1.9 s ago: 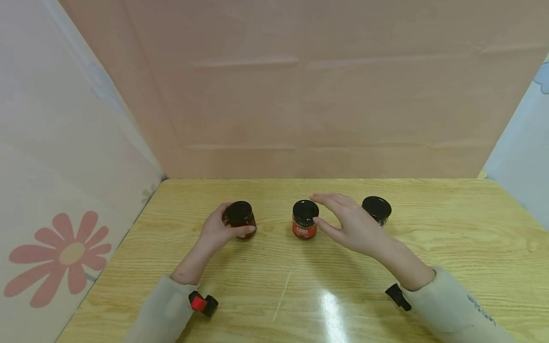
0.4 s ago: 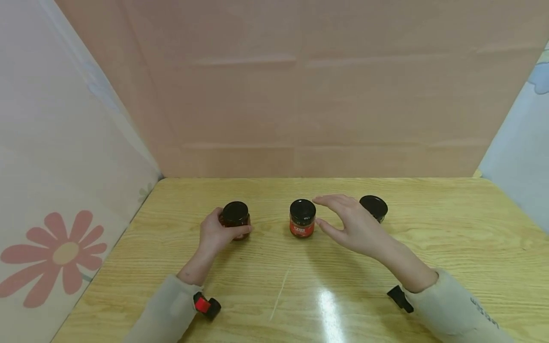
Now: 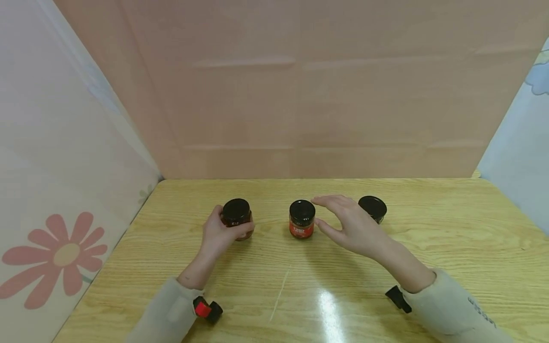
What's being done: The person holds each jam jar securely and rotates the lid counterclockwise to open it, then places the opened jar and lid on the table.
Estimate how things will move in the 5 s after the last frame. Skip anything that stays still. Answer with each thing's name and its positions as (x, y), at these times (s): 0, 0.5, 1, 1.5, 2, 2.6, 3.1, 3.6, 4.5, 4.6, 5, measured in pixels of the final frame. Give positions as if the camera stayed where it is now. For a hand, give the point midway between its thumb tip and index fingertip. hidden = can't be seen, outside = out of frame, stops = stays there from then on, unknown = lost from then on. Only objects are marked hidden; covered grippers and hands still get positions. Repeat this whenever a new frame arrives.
glass jam jar with red label: (238, 222) (242, 219) (252, 220) (262, 222) (272, 224) (284, 227) (291, 230) (295, 231) (296, 232) (296, 232) (299, 237)
black jar lid with white lining: (236, 209) (240, 205) (254, 206) (266, 210) (278, 213) (293, 218) (300, 221) (303, 222) (304, 222) (304, 222) (306, 227)
left hand: (246, 220) (250, 216) (263, 220) (274, 223) (284, 227) (294, 232) (300, 235) (302, 239) (305, 242) (306, 242) (314, 243)
right hand: (318, 214) (319, 214) (316, 214) (314, 213) (310, 214) (300, 220) (295, 223) (294, 223) (294, 228) stops

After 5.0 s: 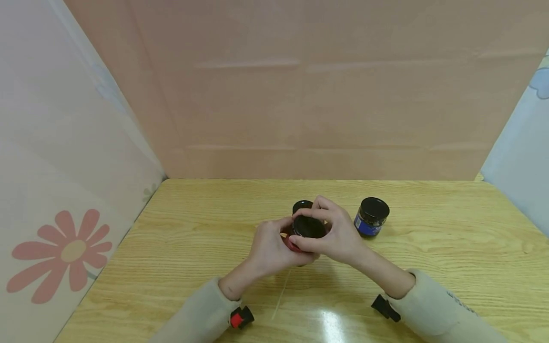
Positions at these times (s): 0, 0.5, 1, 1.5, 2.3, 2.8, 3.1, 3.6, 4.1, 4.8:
glass jam jar with red label: (302, 237) (304, 251) (302, 243) (298, 233) (298, 233) (297, 233) (295, 233) stops
black jar lid with white lining: (309, 228) (310, 244) (306, 236) (305, 224) (305, 226) (305, 226) (306, 226) (305, 228) (304, 229) (311, 222)
left hand: (317, 243) (320, 265) (314, 252) (312, 242) (307, 240) stops
right hand: (297, 232) (298, 252) (298, 240) (303, 224) (303, 224) (302, 228) (301, 229) (303, 233) (303, 234) (311, 224)

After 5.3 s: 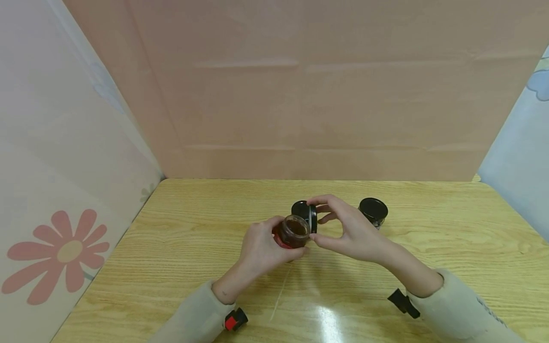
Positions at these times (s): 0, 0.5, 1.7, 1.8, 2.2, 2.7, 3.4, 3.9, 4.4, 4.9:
glass jam jar with red label: (290, 233) (289, 234) (284, 232) (283, 232) (280, 232) (275, 228) (269, 226) (263, 224) (254, 224) (242, 226)
black jar lid with white lining: (312, 220) (314, 222) (316, 221) (316, 221) (316, 220) (315, 215) (310, 220) (305, 220) (295, 224) (283, 228)
left hand: (304, 241) (303, 242) (298, 240) (298, 239) (294, 238) (290, 234) (284, 226) (279, 223) (269, 223) (255, 225)
right hand: (314, 222) (314, 225) (318, 225) (319, 225) (318, 225) (315, 219) (309, 224) (304, 224) (295, 229) (282, 233)

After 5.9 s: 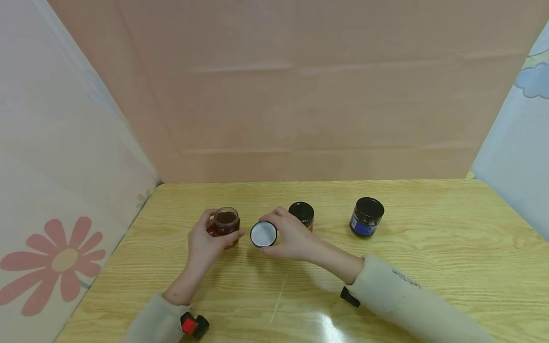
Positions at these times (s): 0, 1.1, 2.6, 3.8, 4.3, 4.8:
right hand: (263, 238) (257, 236) (260, 242) (260, 234) (258, 225) (263, 220)

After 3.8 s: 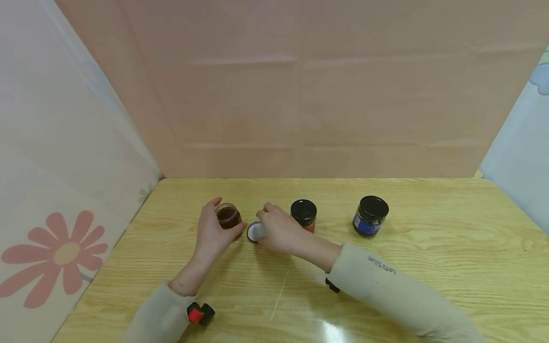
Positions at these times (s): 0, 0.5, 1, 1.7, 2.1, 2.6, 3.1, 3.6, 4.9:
left hand: (234, 212) (236, 211) (242, 213) (253, 214) (262, 214) (270, 213) (281, 213) (292, 219) (309, 221)
right hand: (261, 231) (259, 222) (264, 218) (275, 214) (286, 211) (296, 209) (303, 209) (311, 209) (327, 208)

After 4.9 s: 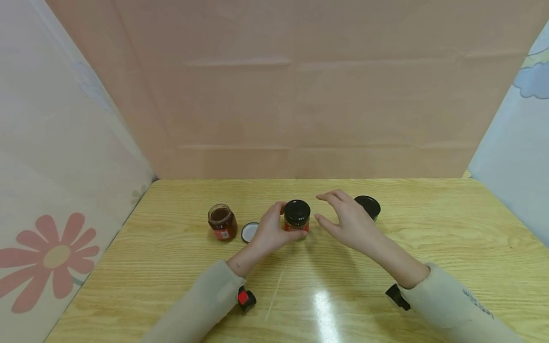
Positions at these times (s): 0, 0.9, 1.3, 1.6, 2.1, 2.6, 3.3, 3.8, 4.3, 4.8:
left hand: (304, 220) (307, 219) (306, 222) (303, 221) (299, 222) (301, 223) (301, 229) (300, 231) (302, 232) (304, 233)
right hand: (321, 208) (324, 210) (323, 211) (321, 210) (317, 209) (308, 213) (299, 213) (299, 215) stops

